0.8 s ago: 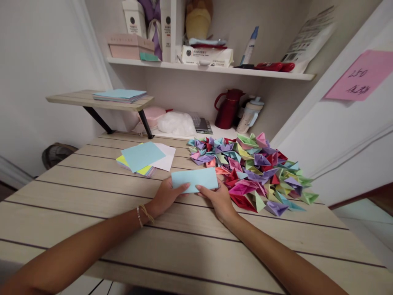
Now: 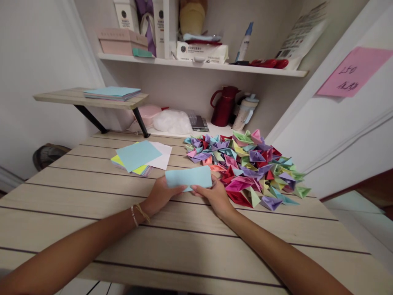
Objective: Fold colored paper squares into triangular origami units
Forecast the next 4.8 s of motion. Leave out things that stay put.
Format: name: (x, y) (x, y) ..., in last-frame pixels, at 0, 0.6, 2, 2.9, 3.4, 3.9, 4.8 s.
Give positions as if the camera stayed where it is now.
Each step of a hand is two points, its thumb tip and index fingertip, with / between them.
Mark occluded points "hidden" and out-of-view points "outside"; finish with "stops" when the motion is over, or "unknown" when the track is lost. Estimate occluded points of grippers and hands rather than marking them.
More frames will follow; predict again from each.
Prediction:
light blue folded paper: (189, 178) (180, 172) (187, 172) (184, 168) (184, 188) (192, 180) (197, 177)
left hand: (185, 188)/(183, 180) (178, 181)/(174, 172) (177, 176)/(176, 177) (175, 173)/(173, 177) (175, 178)/(173, 180) (181, 193)/(181, 188) (192, 195)/(187, 190)
right hand: (194, 187)/(199, 176) (207, 178)/(212, 176) (192, 188)/(191, 197) (193, 187)/(194, 195) (193, 203)/(196, 174) (195, 189)/(195, 193) (198, 183)/(197, 187)

